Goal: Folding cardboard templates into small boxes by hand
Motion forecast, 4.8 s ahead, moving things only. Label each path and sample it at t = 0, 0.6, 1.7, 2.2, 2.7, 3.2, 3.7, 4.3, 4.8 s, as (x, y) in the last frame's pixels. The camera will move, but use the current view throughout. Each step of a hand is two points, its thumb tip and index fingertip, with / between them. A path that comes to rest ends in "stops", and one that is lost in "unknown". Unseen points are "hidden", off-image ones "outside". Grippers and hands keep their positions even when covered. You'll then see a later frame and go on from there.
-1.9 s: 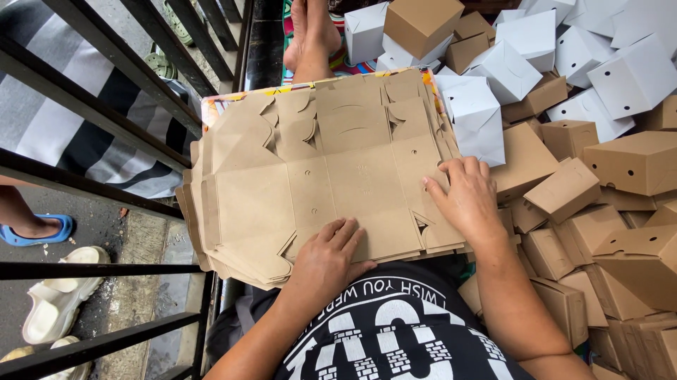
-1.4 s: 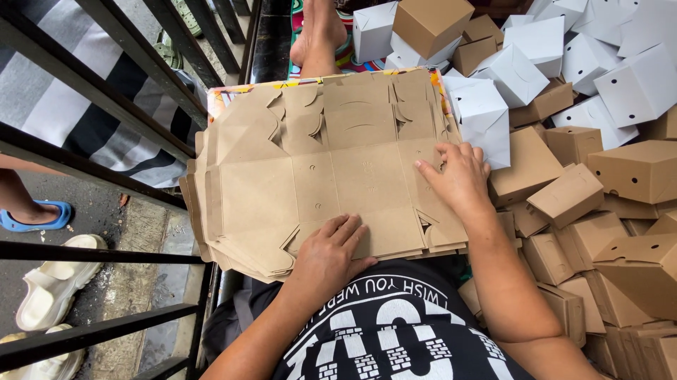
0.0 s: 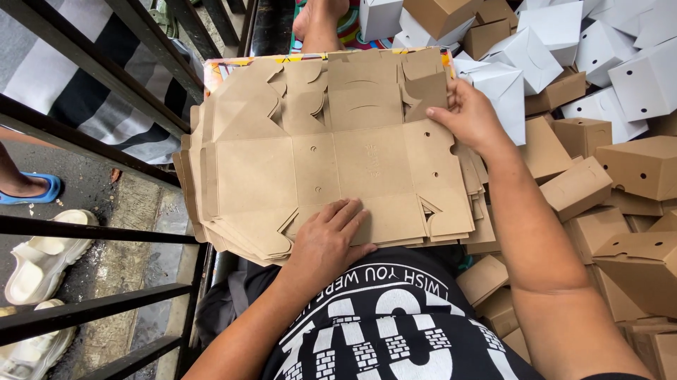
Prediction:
brown cardboard box template: (344, 164) (349, 159) (354, 163) (357, 178) (353, 174) (354, 178) (362, 185) (374, 151) (382, 163)
left hand: (374, 246)/(365, 213) (376, 245)/(367, 209) (374, 248)/(374, 207) (370, 191)/(363, 206) (384, 202)/(373, 216) (343, 249)/(345, 228) (318, 231)/(270, 196) (386, 200)/(373, 167) (396, 219)/(395, 192)
right hand: (427, 109)/(442, 85) (472, 135)/(445, 130) (450, 176)/(451, 169) (468, 182)/(477, 171) (430, 196)/(426, 185) (442, 206)/(456, 183) (468, 196)/(489, 176) (448, 190)/(459, 174) (425, 205)/(428, 191)

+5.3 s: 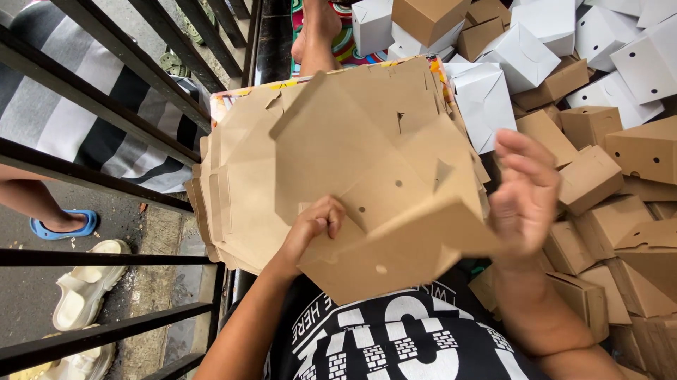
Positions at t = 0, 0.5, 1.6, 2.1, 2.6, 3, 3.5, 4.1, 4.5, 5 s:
brown cardboard box template: (376, 206) (375, 204) (371, 216) (364, 213) (362, 209) (350, 208) (355, 206) (354, 185) (337, 188) (343, 189)
left hand: (325, 226)/(327, 236) (379, 237)/(375, 236) (366, 245)/(348, 265) (367, 242)/(350, 261) (319, 243)/(341, 231) (344, 250)/(311, 251) (349, 242)/(336, 190) (284, 233)/(351, 194) (254, 223)/(320, 192) (264, 223)/(324, 194)
right hand: (499, 191)/(516, 159) (384, 234)/(402, 173) (401, 227)/(402, 193) (384, 247)/(367, 231) (394, 267)/(360, 233) (385, 265)/(359, 223) (385, 266)/(359, 223) (363, 250)/(388, 206) (389, 255)/(398, 221) (454, 180)/(483, 128)

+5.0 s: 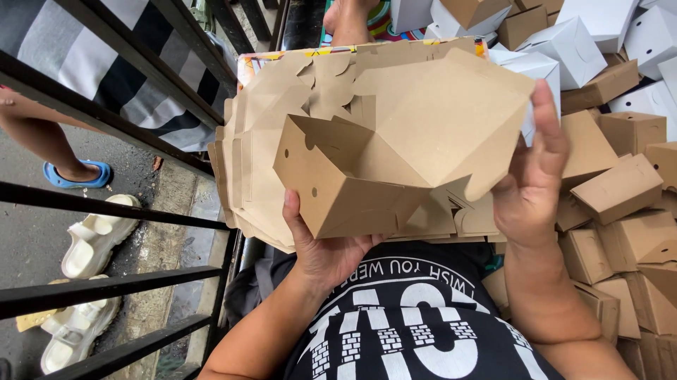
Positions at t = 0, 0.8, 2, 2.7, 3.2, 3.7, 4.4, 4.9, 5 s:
brown cardboard box template: (376, 169) (363, 170) (378, 203) (384, 212) (386, 213) (377, 215) (394, 180) (398, 177) (401, 176)
left hand: (288, 195)/(351, 172) (318, 195)/(367, 172) (402, 267)/(334, 183) (399, 265)/(346, 195) (402, 270)/(353, 200) (393, 289)/(318, 171) (368, 213)/(335, 172) (386, 230)/(316, 161) (386, 232)/(319, 161)
right hand: (496, 172)/(541, 119) (406, 219)/(420, 195) (431, 218)/(437, 174) (439, 197)/(415, 198) (434, 208)/(418, 187) (453, 283)/(427, 185) (401, 239)/(438, 150) (396, 247)/(443, 167) (400, 246)/(446, 164)

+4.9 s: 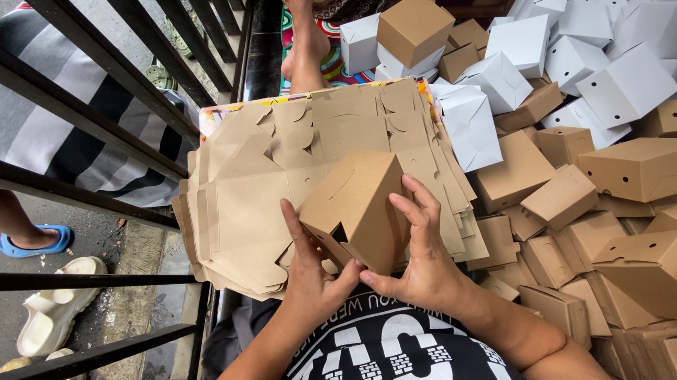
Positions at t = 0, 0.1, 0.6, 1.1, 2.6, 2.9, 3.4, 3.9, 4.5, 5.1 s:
brown cardboard box template: (307, 177) (307, 177) (307, 177) (307, 177) (307, 177) (307, 177) (307, 177) (355, 180) (354, 173) (352, 169)
left hand: (354, 260)/(279, 203) (354, 262)/(281, 202) (359, 264)/(293, 198) (371, 265)/(290, 197) (378, 268)/(371, 231) (374, 276)/(368, 231) (373, 277)/(366, 230) (361, 251)/(365, 236) (354, 197)/(346, 205) (378, 207)/(363, 208)
right hand: (364, 276)/(396, 196) (367, 274)/(398, 192) (373, 269)/(401, 187) (385, 257)/(389, 202) outside (449, 190)/(443, 175) (434, 188)/(440, 178) (461, 169)/(461, 160) (431, 190)/(433, 181) (407, 209)/(405, 204)

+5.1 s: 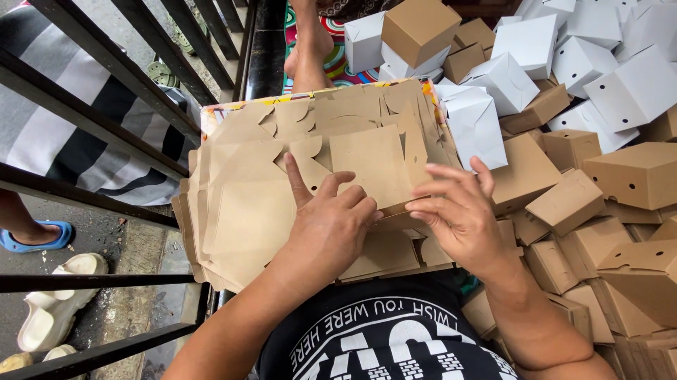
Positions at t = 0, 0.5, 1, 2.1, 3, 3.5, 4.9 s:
brown cardboard box template: (354, 174) (366, 192) (348, 186) (350, 192) (378, 231) (378, 230) (350, 242)
left hand: (380, 210)/(365, 210) (325, 251)/(312, 231) (351, 226)/(331, 201) (307, 212)/(317, 235) (379, 268)/(367, 280) (363, 252)/(335, 268) (325, 267)/(355, 251)
right hand: (410, 213)/(408, 207) (451, 207)/(461, 188) (430, 205)/(434, 186) (525, 171)/(539, 155) (413, 265)/(408, 196) (404, 269)/(399, 223) (410, 309)/(375, 243)

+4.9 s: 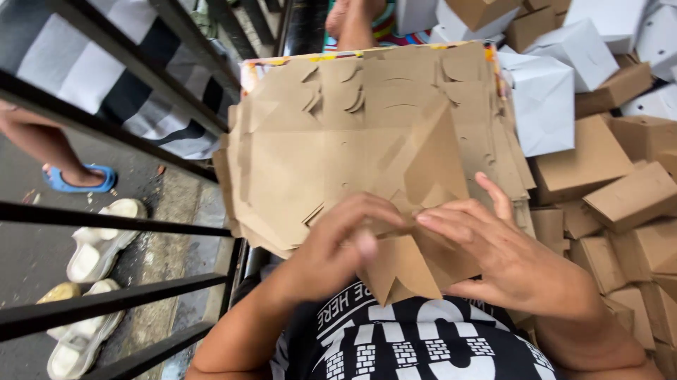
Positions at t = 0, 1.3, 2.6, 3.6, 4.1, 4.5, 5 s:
brown cardboard box template: (418, 216) (443, 178) (410, 179) (422, 190) (397, 189) (393, 182) (401, 176)
left hand: (375, 239)/(403, 226) (347, 226)/(311, 181) (337, 247)/(401, 202) (361, 256)/(408, 211) (358, 242)/(403, 208) (353, 238)/(403, 211) (354, 232)/(405, 210)
right hand: (446, 291)/(423, 220) (431, 250)/(482, 209) (404, 267)/(443, 229) (503, 245)/(532, 195) (438, 245)/(451, 219) (430, 242)/(447, 213) (442, 225)/(471, 198)

